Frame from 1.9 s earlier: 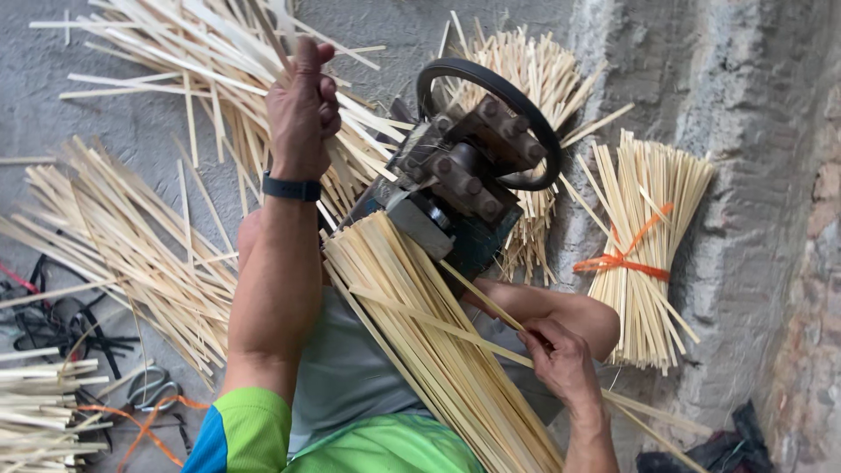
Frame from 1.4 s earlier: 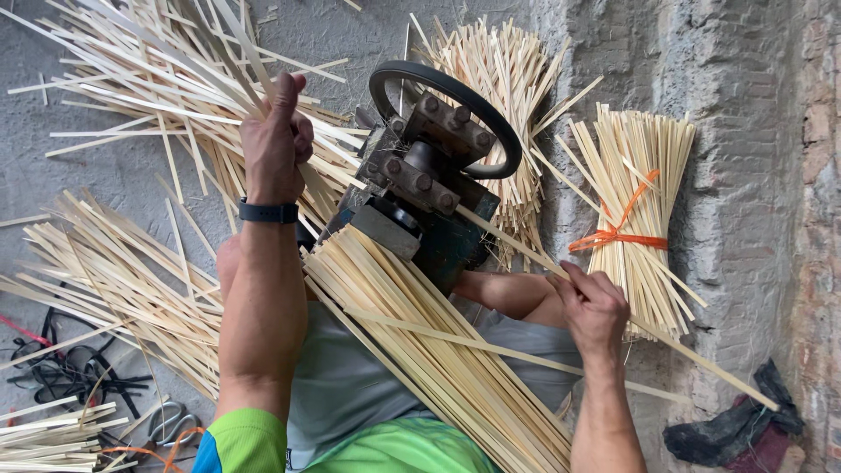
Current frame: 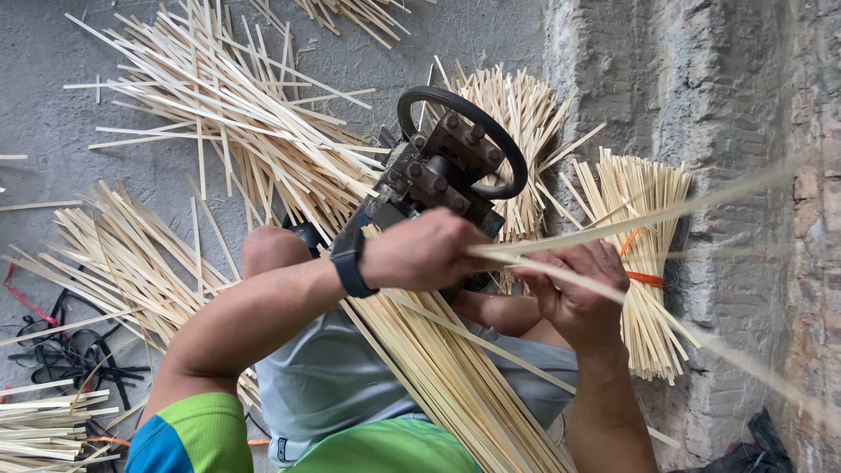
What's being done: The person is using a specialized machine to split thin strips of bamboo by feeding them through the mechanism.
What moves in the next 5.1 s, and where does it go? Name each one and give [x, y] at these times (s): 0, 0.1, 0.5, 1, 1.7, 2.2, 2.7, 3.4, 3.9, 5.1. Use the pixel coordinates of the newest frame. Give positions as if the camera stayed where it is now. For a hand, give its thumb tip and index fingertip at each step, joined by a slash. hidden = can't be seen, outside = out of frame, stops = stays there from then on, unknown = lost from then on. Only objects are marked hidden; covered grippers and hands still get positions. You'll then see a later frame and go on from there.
bunch of split bamboo strips: [578, 236] [551, 183] [261, 70] [310, 97] [267, 94] [293, 93] [240, 35] [276, 57] [288, 105] [243, 91]
thin bamboo strip: [618, 296] [604, 281] [640, 329] [398, 163] hidden hidden hidden hidden hidden hidden
thin bamboo strip: [526, 365] [526, 365] [526, 365] [526, 365] [614, 325] [392, 151] [259, 36] [655, 315] [641, 326] [263, 101]
left hand: [484, 273]/[479, 268] [445, 204]/[463, 198] [275, 64]/[318, 80] [354, 111]/[370, 125] [287, 87]/[294, 117] [345, 102]/[358, 114] outside [300, 45]/[340, 49] [329, 103]/[334, 111] [262, 84]/[287, 71]
right hand: [514, 269]/[529, 254] [554, 270]/[556, 252] [538, 268]/[549, 263] [512, 272]/[525, 260] [567, 290]/[569, 286] [516, 265]/[523, 266] [515, 255]/[523, 237] [631, 291]/[643, 292] [595, 297]/[603, 295] [485, 345]/[483, 337]

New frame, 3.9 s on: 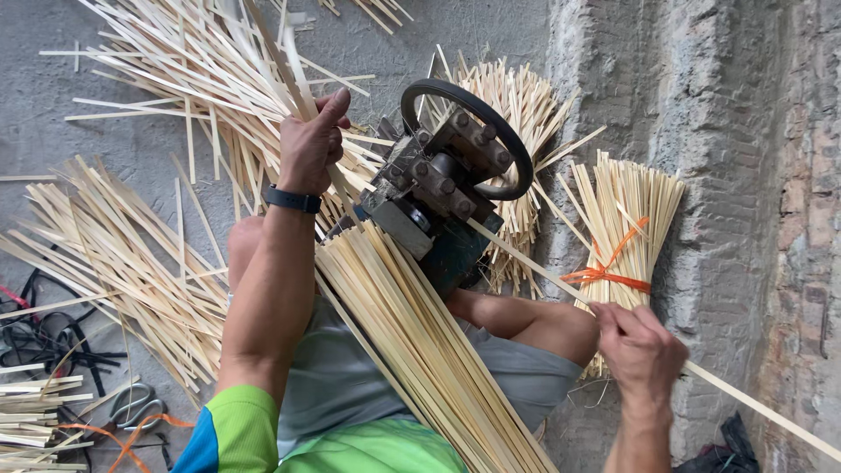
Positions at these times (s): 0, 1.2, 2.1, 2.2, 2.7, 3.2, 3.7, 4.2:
bunch of split bamboo strips: [296, 92] [249, 74] [329, 97] [327, 93] [248, 74] [486, 155] [248, 79] [309, 95]
thin bamboo strip: [644, 342] [285, 90] hidden hidden hidden hidden hidden hidden
thin bamboo strip: hidden [482, 348] [486, 223] [412, 154] [298, 73] [397, 278] [644, 349] [465, 211]
left hand: [340, 93]/[343, 100] [270, 68]/[296, 55] [381, 113]/[380, 114] [372, 106]/[378, 109] [288, 70]/[307, 64] [435, 257]/[452, 250] [292, 73]/[324, 87] [351, 100]/[348, 99]
right hand: [594, 306]/[603, 303] [480, 345]/[479, 337] [530, 268]/[533, 269] [530, 274]/[533, 276] [477, 340]/[478, 337] [501, 279]/[533, 236] [569, 299]/[580, 294] [520, 266]/[521, 261]

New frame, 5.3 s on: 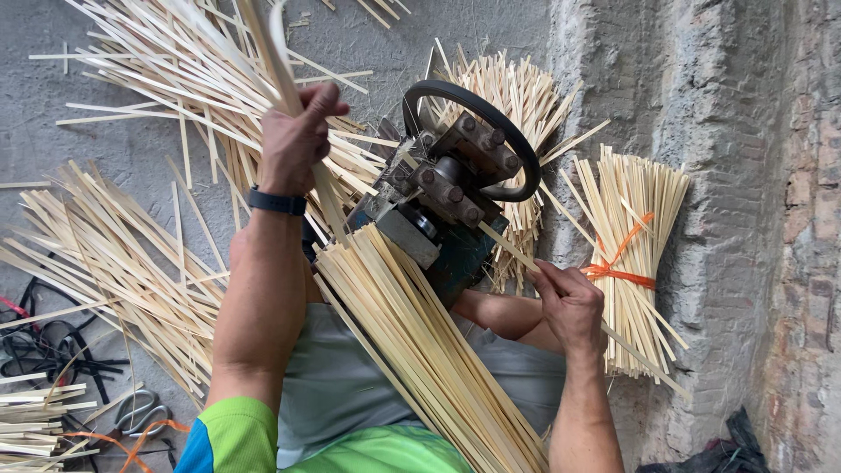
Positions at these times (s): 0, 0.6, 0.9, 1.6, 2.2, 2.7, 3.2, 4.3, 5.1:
bunch of split bamboo strips: [282, 85] [302, 90] [246, 81] [228, 82] [304, 92] [309, 92] [208, 87] [274, 38] [269, 54]
thin bamboo strip: [532, 267] [339, 99] [284, 92] hidden hidden hidden hidden hidden hidden
thin bamboo strip: hidden hidden [486, 350] [586, 329] [508, 251] [346, 98] [245, 97] hidden hidden
thin bamboo strip: hidden hidden hidden [547, 350] [552, 356] [547, 354] [574, 318] [319, 72] [620, 326]
left hand: [326, 90]/[331, 95] [341, 91]/[353, 104] [266, 66]/[293, 63] [259, 72]/[267, 72] [352, 102]/[353, 109] [345, 96]/[355, 92] [215, 77]/[243, 67] [313, 36]/[331, 26] [286, 53]/[335, 62]
right hand: [535, 276]/[539, 262] [492, 310]/[489, 297] [480, 350]/[478, 343] [559, 319]/[559, 311] [543, 280]/[548, 275] [511, 317]/[511, 305] [561, 314]/[568, 302] [518, 289]/[530, 268] [560, 289]/[569, 282]

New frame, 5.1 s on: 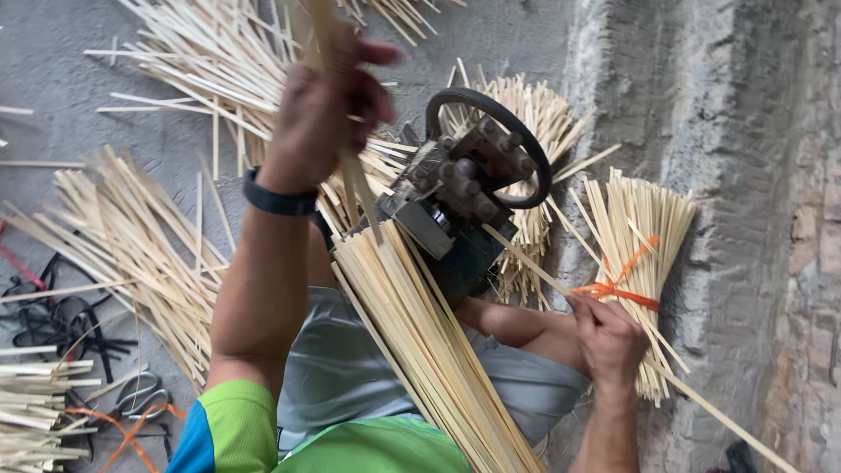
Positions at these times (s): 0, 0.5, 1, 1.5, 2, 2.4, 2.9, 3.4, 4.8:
bunch of split bamboo strips: [326, 46] [354, 86] [355, 81] [298, 71] [355, 82] [313, 46] [575, 237] [272, 51] [248, 73]
thin bamboo strip: [631, 339] [446, 167] [379, 81] hidden hidden hidden hidden hidden hidden
thin bamboo strip: hidden hidden [485, 362] [620, 355] [439, 163] [361, 55] [589, 259] [635, 349] [283, 139]
left hand: [342, 46]/[382, 59] [392, 97]/[396, 106] [389, 86]/[399, 99] [320, 63]/[344, 78] [397, 95]/[404, 105] [350, 30]/[366, 38] [518, 284]/[512, 279] [295, 30]/[325, 42] [267, 65]/[292, 77]
right hand: [573, 298]/[582, 293] [528, 257]/[533, 255] [475, 345]/[474, 346] [579, 319]/[585, 308] [536, 278]/[541, 271] [528, 282]/[535, 271] [531, 284]/[538, 267] [563, 293]/[576, 288] [583, 355]/[587, 348]

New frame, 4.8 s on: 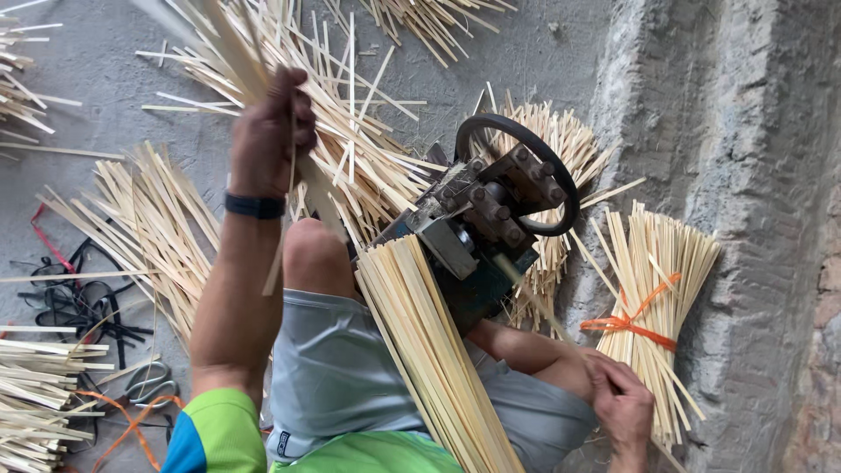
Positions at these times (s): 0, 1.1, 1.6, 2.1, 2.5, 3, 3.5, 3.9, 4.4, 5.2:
bunch of split bamboo strips: [256, 79] [254, 13] [248, 102] [54, 187] [171, 265] hidden hidden hidden hidden hidden
thin bamboo strip: [591, 361] [339, 38] [333, 146] [590, 155] [609, 235] [658, 355] [635, 345] [400, 118] [339, 93] [355, 90]
thin bamboo strip: hidden hidden hidden hidden hidden hidden hidden hidden [508, 353] [457, 184]
left hand: [275, 71]/[300, 82] outside/[287, 4] [304, 130]/[331, 122] [87, 229]/[103, 246] [213, 277]/[153, 293] [278, 115]/[252, 94] [396, 91]/[396, 84] [393, 101]/[406, 98] [321, 67]/[343, 55] [405, 106]/[411, 103]
right hand: [591, 363]/[595, 356] [537, 282]/[540, 273] [330, 192]/[336, 139] [584, 280]/[577, 285] [602, 305]/[602, 311] [673, 368]/[679, 372] [601, 319]/[608, 317] [532, 319]/[541, 306] [513, 350]/[511, 348] [546, 275]/[554, 287]

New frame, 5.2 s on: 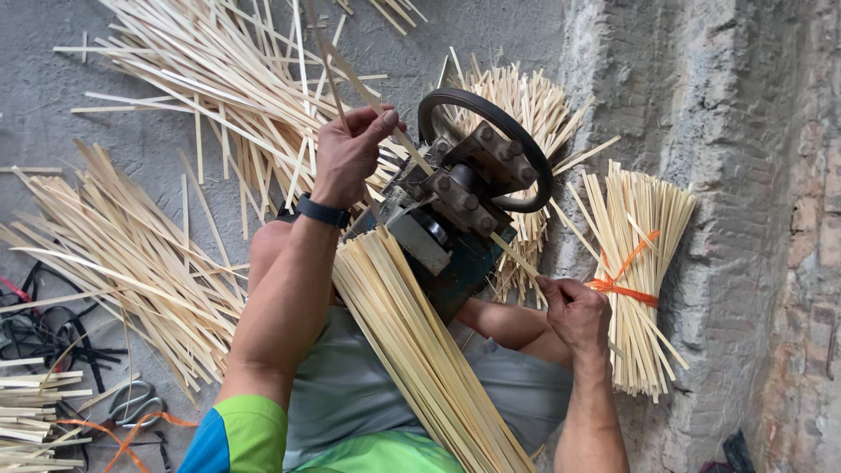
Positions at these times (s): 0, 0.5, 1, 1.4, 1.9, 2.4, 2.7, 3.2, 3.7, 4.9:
thin bamboo strip: [335, 99] [301, 95] [286, 84] [257, 80] [315, 85] [321, 85] hidden hidden hidden hidden
thin bamboo strip: [447, 188] [337, 91] [309, 89] hidden hidden hidden hidden hidden hidden hidden
thin bamboo strip: hidden hidden [503, 349] [591, 354] [512, 254] [348, 87] [314, 89] hidden hidden hidden
thin bamboo strip: hidden hidden hidden [557, 365] [557, 365] [539, 355] [584, 337] [485, 233] [356, 92] hidden
thin bamboo strip: hidden hidden hidden [517, 367] [517, 367] [517, 367] [517, 367] [517, 367] [528, 367] [363, 114]
left hand: [389, 114]/[395, 109] [330, 81]/[343, 69] [286, 77]/[313, 72] [296, 72]/[304, 81] [367, 100]/[371, 104] [370, 102]/[379, 92] [301, 72]/[321, 65] [335, 94]/[343, 97] [368, 106]/[376, 96] [349, 94]/[357, 97]
right hand: [540, 278]/[549, 288] [464, 363]/[463, 358] [505, 355]/[504, 348] [580, 345]/[578, 334] [544, 285]/[548, 281] [511, 337]/[509, 328] [581, 343]/[585, 335] [536, 284]/[540, 280] [503, 356]/[500, 352] [524, 316]/[521, 305]

